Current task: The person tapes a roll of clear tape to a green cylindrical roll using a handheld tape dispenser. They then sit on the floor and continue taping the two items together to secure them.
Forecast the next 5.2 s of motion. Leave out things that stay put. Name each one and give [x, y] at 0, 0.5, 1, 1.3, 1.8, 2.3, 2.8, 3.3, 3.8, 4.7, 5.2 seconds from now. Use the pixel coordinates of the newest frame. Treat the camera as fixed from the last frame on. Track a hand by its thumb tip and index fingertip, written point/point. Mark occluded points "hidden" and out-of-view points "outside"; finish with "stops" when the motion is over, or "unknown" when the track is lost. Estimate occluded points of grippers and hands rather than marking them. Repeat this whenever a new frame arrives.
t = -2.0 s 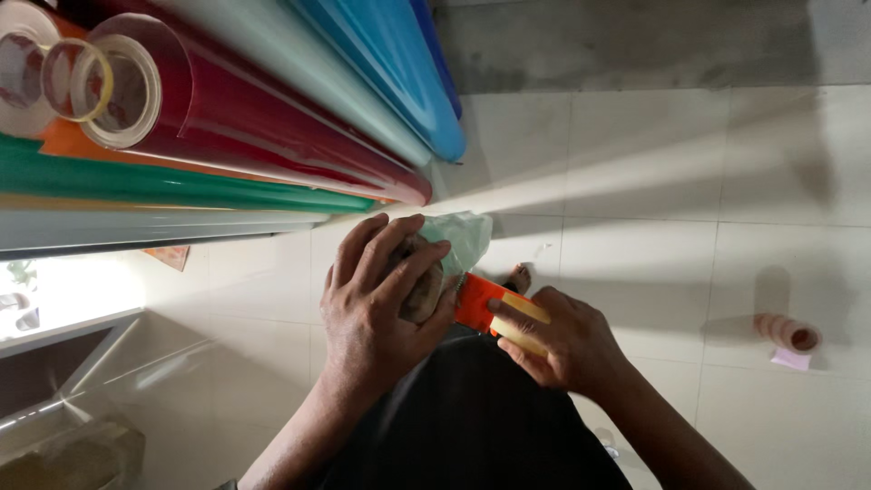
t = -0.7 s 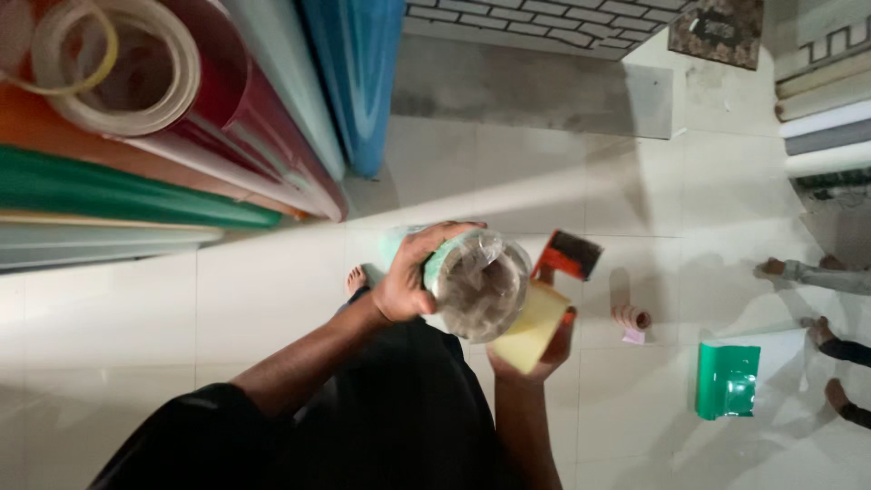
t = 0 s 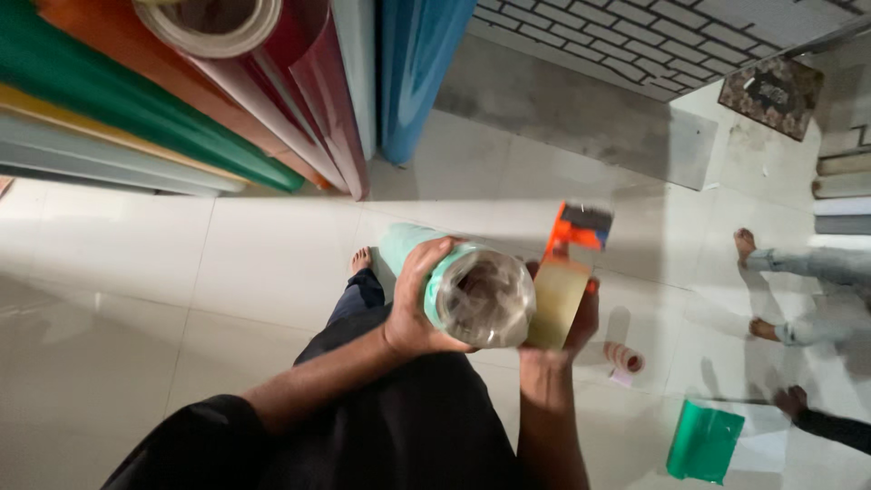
green plastic-wrapped roll: [449, 279] [441, 277] [438, 291] [428, 289] [428, 289] [428, 289] [428, 289] [405, 297] [396, 284] [466, 269] [446, 271]
orange tape dispenser with clear tape: [563, 279] [585, 249] [595, 303] [612, 314] [608, 310] [605, 356] [574, 327] [564, 318] [557, 312] [497, 311] [476, 313]
left hand: [485, 343]/[452, 244] [477, 360]/[416, 254] [424, 324]/[403, 255] [522, 303]/[524, 257] [515, 298]/[526, 297] [360, 290]/[375, 292] [392, 281]/[399, 284] [400, 297]/[414, 246] [401, 290]/[427, 236] [480, 306]/[487, 258] [460, 306]/[469, 262]
right hand: [596, 288]/[551, 245] [628, 250]/[584, 208] [627, 347]/[631, 245] [615, 365]/[677, 282] [613, 362]/[657, 274] [646, 395]/[634, 332] [583, 357]/[570, 302] [548, 341]/[567, 291] [536, 331]/[552, 288] [490, 336]/[507, 312] [477, 336]/[483, 308]

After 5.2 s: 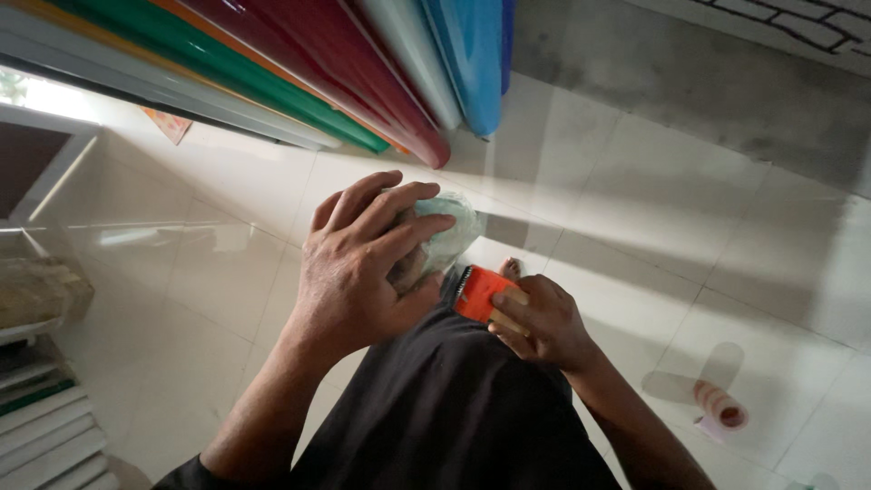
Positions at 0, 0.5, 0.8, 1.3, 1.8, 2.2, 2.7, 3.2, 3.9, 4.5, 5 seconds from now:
green plastic-wrapped roll: [438, 238] [433, 235] [431, 232] [427, 230] [407, 236] [434, 260] [434, 260] [434, 260] [434, 260] [420, 228] [429, 224]
orange tape dispenser with clear tape: [490, 299] [493, 306] [615, 322] [576, 304] [564, 275] [597, 247] [560, 212] [602, 256] [569, 321] [541, 305] [534, 308]
left hand: [433, 278]/[448, 226] [444, 277]/[439, 224] [448, 258]/[442, 195] [432, 282]/[405, 182] [271, 219]/[348, 150] [389, 149]/[410, 116] [463, 131]/[454, 97] [363, 174]/[354, 158] [322, 257]/[323, 233] [383, 294]/[366, 208] [377, 334]/[361, 173]
right hand: [490, 326]/[495, 294] [494, 355]/[485, 299] [575, 307]/[570, 272] [620, 290]/[574, 261] [600, 269]/[553, 207] [648, 235]/[624, 174] [582, 167]/[577, 130] [615, 260]/[597, 201] [574, 295]/[585, 268] [555, 289]/[570, 244] [550, 297]/[572, 237]

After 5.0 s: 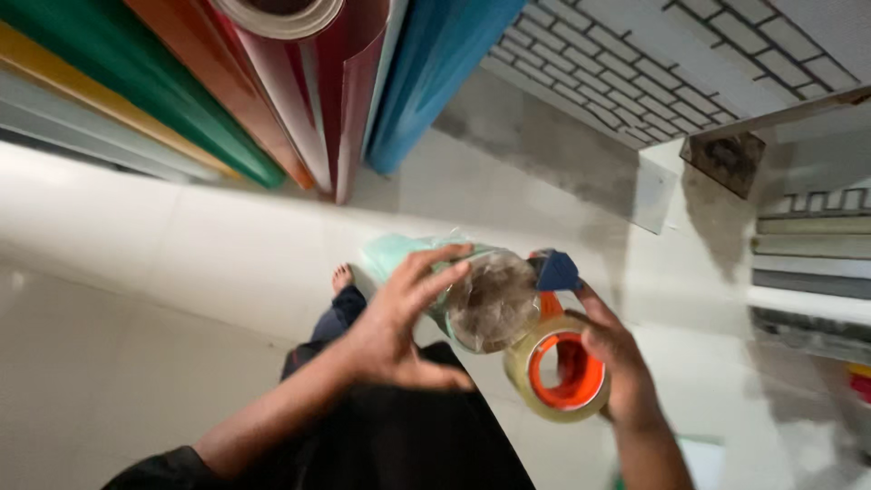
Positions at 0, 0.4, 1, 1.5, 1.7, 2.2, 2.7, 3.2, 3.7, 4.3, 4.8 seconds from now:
green plastic-wrapped roll: [456, 283] [434, 296] [439, 276] [456, 267] [455, 260] [440, 282] [437, 279] [469, 263] [453, 283] [463, 305] [461, 274]
orange tape dispenser with clear tape: [557, 343] [545, 334] [528, 336] [517, 368] [504, 343] [534, 340] [534, 355] [521, 348] [541, 354] [543, 388] [533, 360]
left hand: [484, 391]/[480, 256] [488, 332]/[506, 306] [499, 287]/[508, 228] [510, 232]/[514, 215] [508, 230]/[507, 185] [506, 278]/[518, 233] [493, 285]/[491, 261] [503, 260]/[496, 221] [481, 326]/[513, 293] [516, 356]/[529, 287] [468, 341]/[487, 281]
right hand: [586, 335]/[563, 285] [575, 332]/[547, 279] [566, 330]/[539, 277] [549, 387]/[544, 313] [540, 361]/[537, 292] [565, 342]/[542, 281] [566, 354]/[542, 293] [551, 358]/[549, 295] [576, 361]/[553, 297] [584, 392]/[561, 322] [567, 365]/[547, 298]

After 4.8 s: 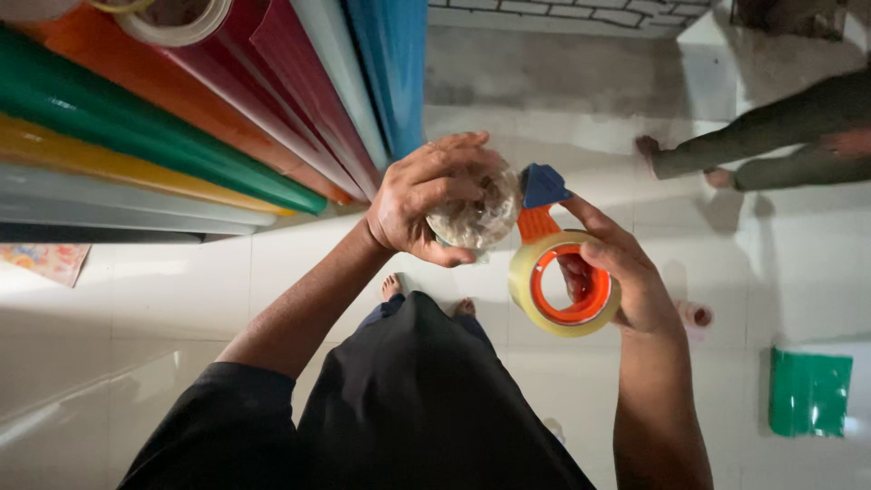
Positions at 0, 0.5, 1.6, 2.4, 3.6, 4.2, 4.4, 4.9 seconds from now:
green plastic-wrapped roll: [471, 208] [466, 162] [484, 211] [490, 226] [495, 173] [497, 193] [491, 186] [515, 187]
orange tape dispenser with clear tape: [558, 259] [533, 277] [536, 296] [569, 269] [565, 219] [577, 234] [566, 230] [488, 315]
left hand: [476, 253]/[474, 193] [480, 192]/[462, 152] [504, 170]/[514, 146] [522, 200]/[545, 180] [524, 171]/[533, 115] [532, 162]/[565, 126] [542, 139]/[557, 118] [567, 129]/[576, 112]
right hand: [587, 248]/[557, 198] [558, 261]/[568, 224] [572, 309]/[575, 249] [604, 263]/[587, 211] [599, 229]/[592, 175] [619, 239]/[601, 182] [601, 240]/[598, 186] [508, 342]/[541, 268]

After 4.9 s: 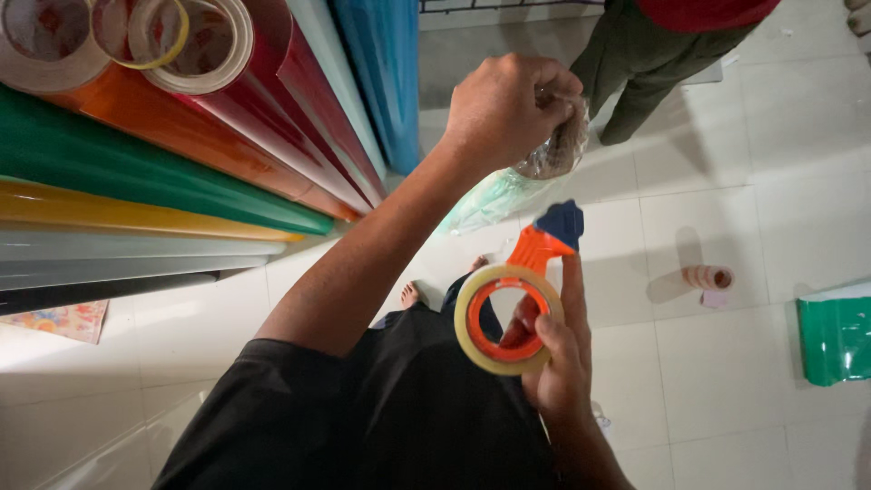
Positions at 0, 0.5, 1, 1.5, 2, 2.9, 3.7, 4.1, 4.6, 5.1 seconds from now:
green plastic-wrapped roll: [524, 170] [546, 170] [535, 172] [494, 148] [498, 158] [498, 148] [498, 155] [516, 153] [492, 185] [492, 185]
orange tape dispenser with clear tape: [517, 297] [509, 286] [480, 298] [546, 321] [591, 305] [581, 300] [587, 299] [599, 300] [608, 324] [683, 436]
left hand: [567, 106]/[574, 89] [582, 98]/[587, 84] [585, 120]/[598, 102] [507, 181]/[484, 85] [490, 173]/[494, 120] [552, 197]/[570, 123] [546, 197]/[524, 139] [564, 174]/[550, 68] [562, 307]/[566, 283] [532, 274]/[530, 277]
right hand: [543, 318]/[561, 244] [528, 308]/[548, 225] [495, 303]/[474, 253] [565, 325]/[565, 284] [636, 326]/[615, 258] [624, 321]/[606, 260] [627, 319]/[610, 266] [642, 320]/[619, 261] [648, 351]/[631, 304] [715, 474]/[709, 430]

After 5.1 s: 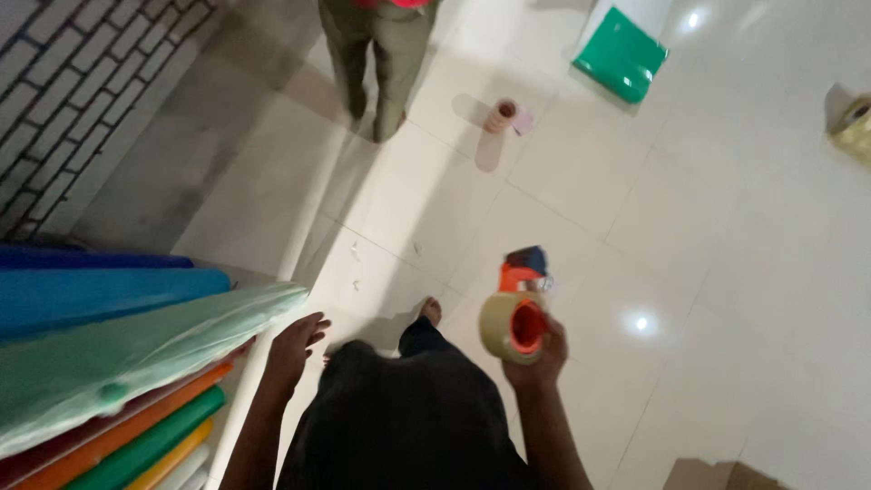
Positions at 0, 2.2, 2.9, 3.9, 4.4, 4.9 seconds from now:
orange tape dispenser with clear tape: [516, 310] hidden [215, 153] [92, 197] [100, 193] [133, 169]
stack of pale pink tape rolls: [501, 116] [380, 229] outside outside outside outside
left hand: [312, 316]/[325, 311] [363, 207]/[347, 212] outside outside outside outside

